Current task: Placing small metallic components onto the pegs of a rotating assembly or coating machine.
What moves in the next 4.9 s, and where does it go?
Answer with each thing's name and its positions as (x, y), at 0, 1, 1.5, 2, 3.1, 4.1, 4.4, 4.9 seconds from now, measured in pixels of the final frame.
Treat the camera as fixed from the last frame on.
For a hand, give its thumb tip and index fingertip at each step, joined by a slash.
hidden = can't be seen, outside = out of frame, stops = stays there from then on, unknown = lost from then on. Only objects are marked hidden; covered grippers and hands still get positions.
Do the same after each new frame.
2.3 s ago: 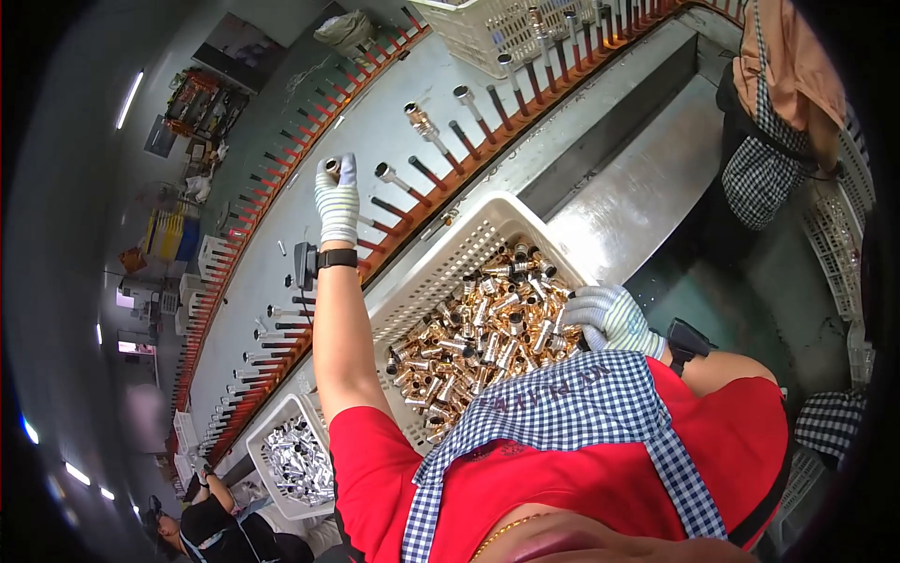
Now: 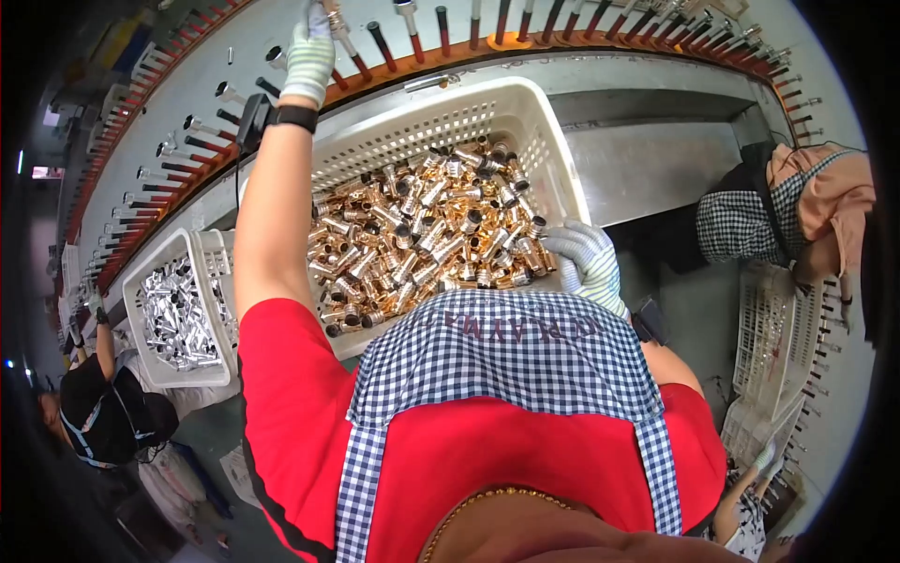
left hand: (318, 12)/(314, 5) outside outside outside/(258, 0) (285, 128)/(270, 138) (296, 122)/(283, 137) (301, 113)/(289, 124) (297, 117)/(286, 128)
right hand: (566, 255)/(550, 244) (562, 269)/(549, 252) (559, 261)/(545, 244) (561, 265)/(547, 248) (571, 255)/(558, 243) (341, 4)/outside (314, 10)/outside outside

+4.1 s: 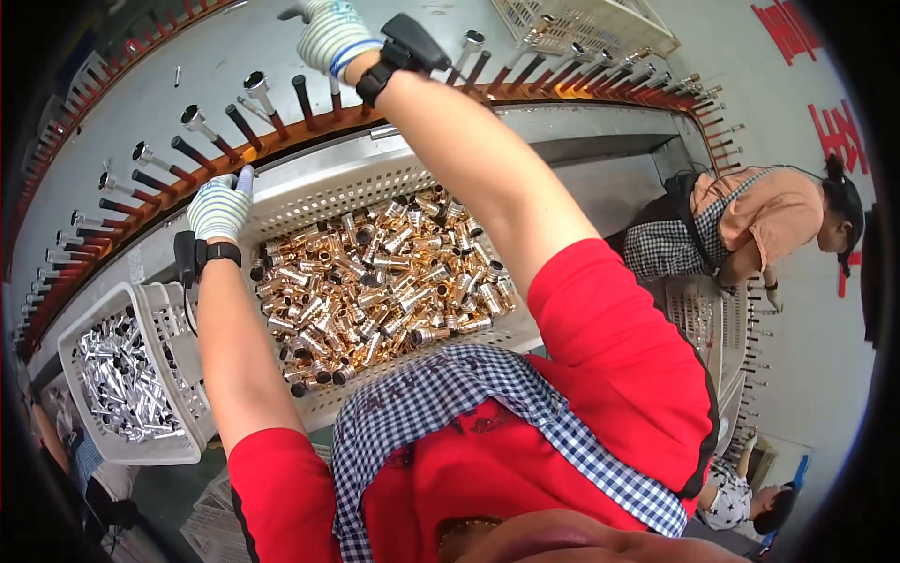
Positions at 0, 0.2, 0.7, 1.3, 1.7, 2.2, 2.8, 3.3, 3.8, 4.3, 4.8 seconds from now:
left hand: (248, 167)/(231, 182) (255, 157)/(238, 168) (249, 161)/(235, 172) (252, 158)/(236, 169) (258, 152)/(241, 161) (254, 153)/(236, 161) (249, 156)/(233, 169) (258, 143)/(239, 158) (270, 135)/(245, 149) (271, 134)/(248, 150) (305, 118)/(275, 134)
right hand: (308, 38)/(295, 22) (290, 43)/(265, 27) (425, 7)/(446, 5) (384, 222)/(353, 195) (505, 8)/(512, 0) (429, 28)/(435, 26) (545, 18)/(567, 10) (500, 23)/(508, 17) (483, 252)/(474, 214) (484, 224)/(464, 188) (543, 146)/(553, 115)

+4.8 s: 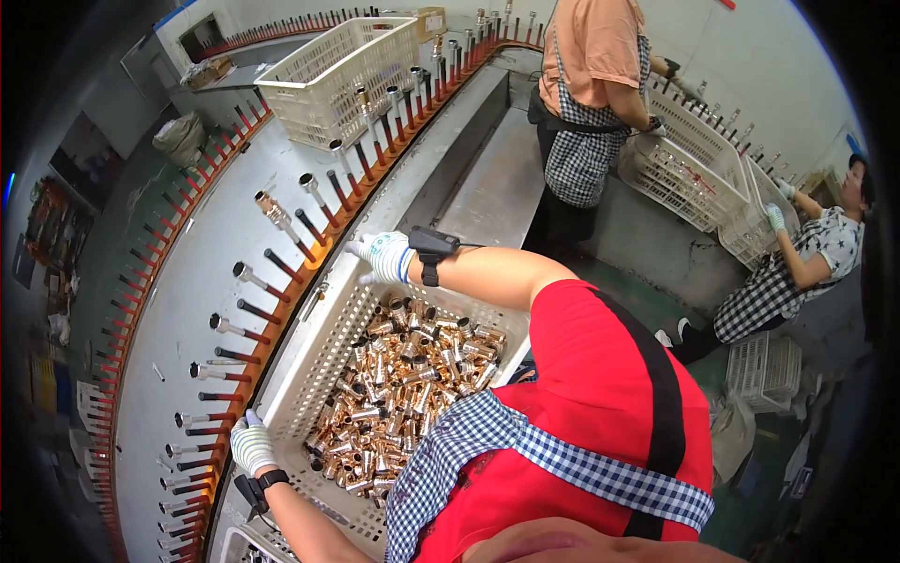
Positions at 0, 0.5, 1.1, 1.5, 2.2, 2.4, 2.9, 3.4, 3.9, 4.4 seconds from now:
gold metal cap: (270, 207) (270, 207) (270, 207) (176, 342) hidden hidden hidden hidden hidden hidden
gold metal cap: (363, 99) (363, 99) (363, 99) (363, 99) (193, 246) (168, 262) (195, 222) hidden hidden hidden
gold metal cap: hidden hidden hidden (315, 163) (315, 163) (315, 163) (315, 163) (222, 241) (200, 388) hidden
left hand: (247, 411)/(247, 423) (247, 401)/(243, 412) (241, 380)/(236, 390) (166, 336)/(145, 337) (199, 236)/(196, 238) (182, 249)/(186, 260) (213, 236)/(203, 235) (247, 201)/(250, 212) (253, 333)/(245, 329) (366, 398)/(337, 375)
right hand: (356, 284)/(344, 250) (379, 246)/(380, 234) (380, 229)/(383, 236) (372, 227)/(378, 235) (383, 253)/(377, 228) (383, 251)/(377, 223) (392, 241)/(378, 213) (389, 231)/(373, 200) (376, 233)/(351, 195) (371, 248)/(353, 211)

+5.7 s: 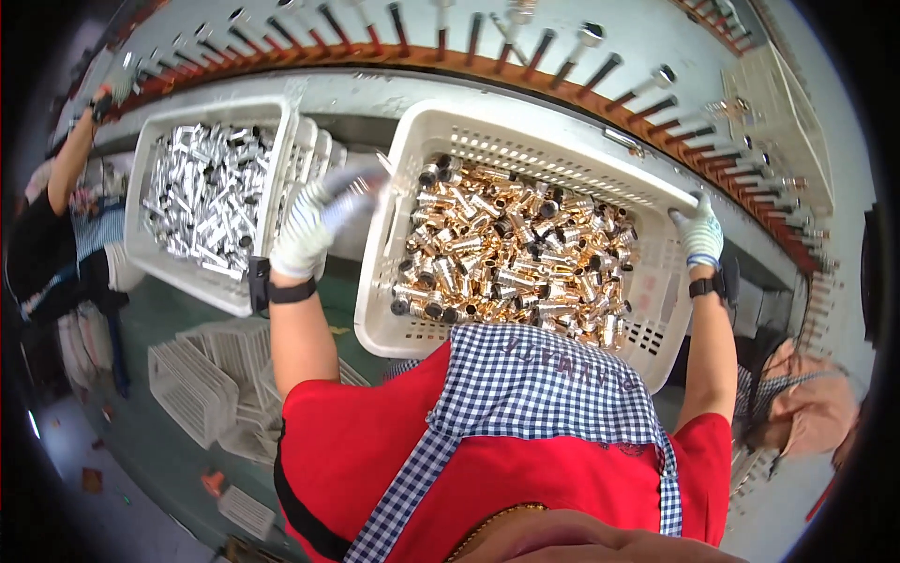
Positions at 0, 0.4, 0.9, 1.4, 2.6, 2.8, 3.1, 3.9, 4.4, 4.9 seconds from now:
gold metal cap: (522, 10) outside outside (655, 143) hidden hidden hidden hidden hidden hidden
gold metal cap: hidden hidden hidden hidden (703, 86) (703, 86) (703, 86) (720, 69) (685, 59) hidden
left hand: (368, 207)/(378, 170) outside (645, 5)/outside (651, 174)/(659, 132) (581, 120)/(570, 109) (500, 91)/(466, 98) (493, 88)/(466, 97) (488, 76)/(470, 83) (483, 72)/(466, 79) (475, 71)/(456, 78)
right hand: (676, 213)/(693, 196) (667, 212)/(687, 193) (668, 210)/(684, 194) (677, 203)/(679, 193) (662, 205)/(677, 182) (671, 210)/(685, 184) (670, 155)/(664, 115) (718, 79)/(726, 72) (688, 69)/(696, 68) (640, 144)/(639, 134)

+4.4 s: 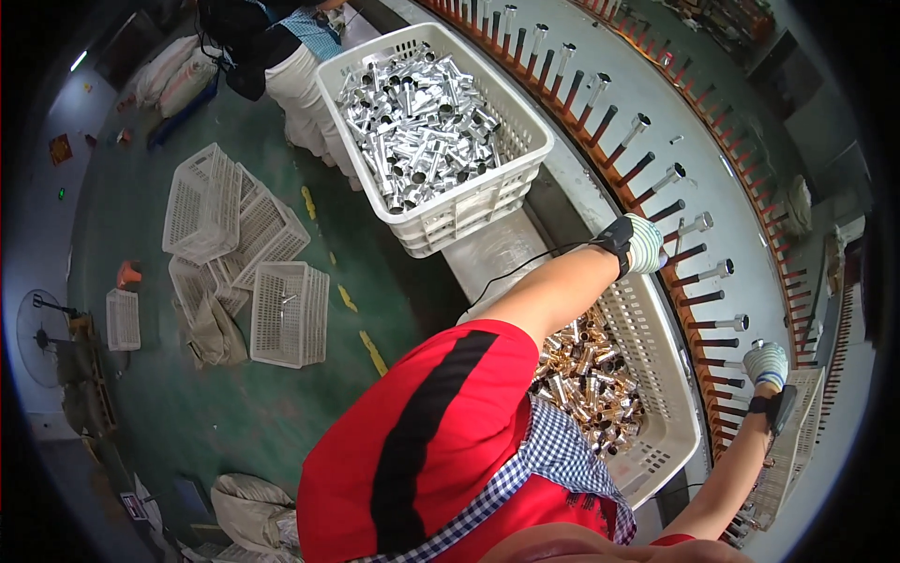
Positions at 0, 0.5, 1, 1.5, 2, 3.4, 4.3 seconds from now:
left hand: (664, 256)/(647, 247) (663, 252)/(646, 242) (658, 251)/(642, 239) (655, 245)/(642, 227) (657, 244)/(643, 228) (670, 267)/(653, 256) (662, 275)/(655, 258)
right hand: (758, 353)/(762, 356) (700, 375)/(702, 369) (747, 373)/(755, 349) (741, 352)/(743, 352) (749, 404)/(749, 405) (753, 408)/(760, 401) (725, 395)/(727, 386)

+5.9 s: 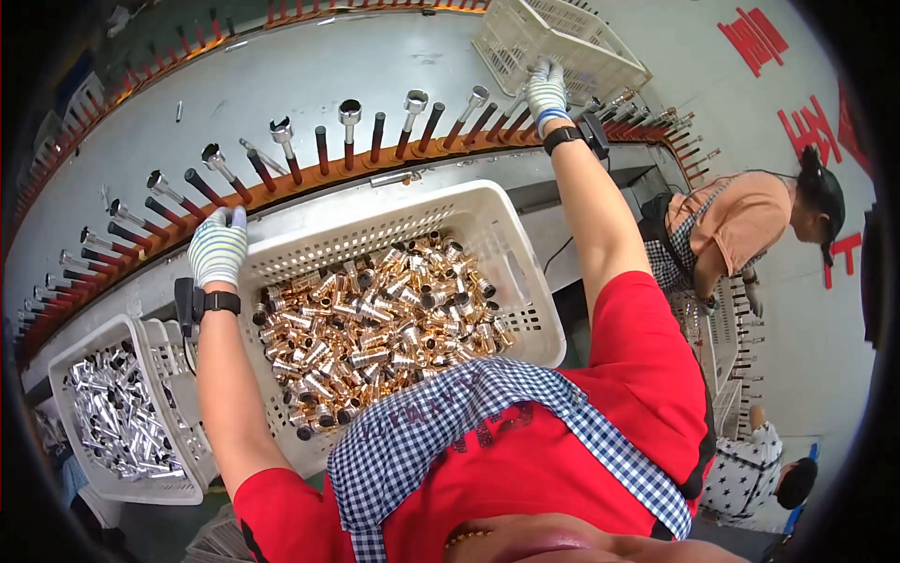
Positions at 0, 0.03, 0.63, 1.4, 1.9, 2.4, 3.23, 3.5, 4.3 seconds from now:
left hand: (239, 209)/(227, 215) (239, 208)/(227, 214) (239, 206)/(228, 213) (241, 207)/(229, 213) (241, 204)/(228, 210) (252, 205)/(247, 214) (272, 217)/(240, 206) (255, 290)/(235, 281) (287, 334)/(291, 334)
right hand: (534, 58)/(544, 59) (535, 55)/(538, 56) (440, 91)/(439, 97) (531, 54)/(531, 54) (497, 53)/(497, 48) (568, 74)/(566, 79) (507, 62)/(513, 66) (490, 56)/(495, 60) (380, 49)/(391, 59)

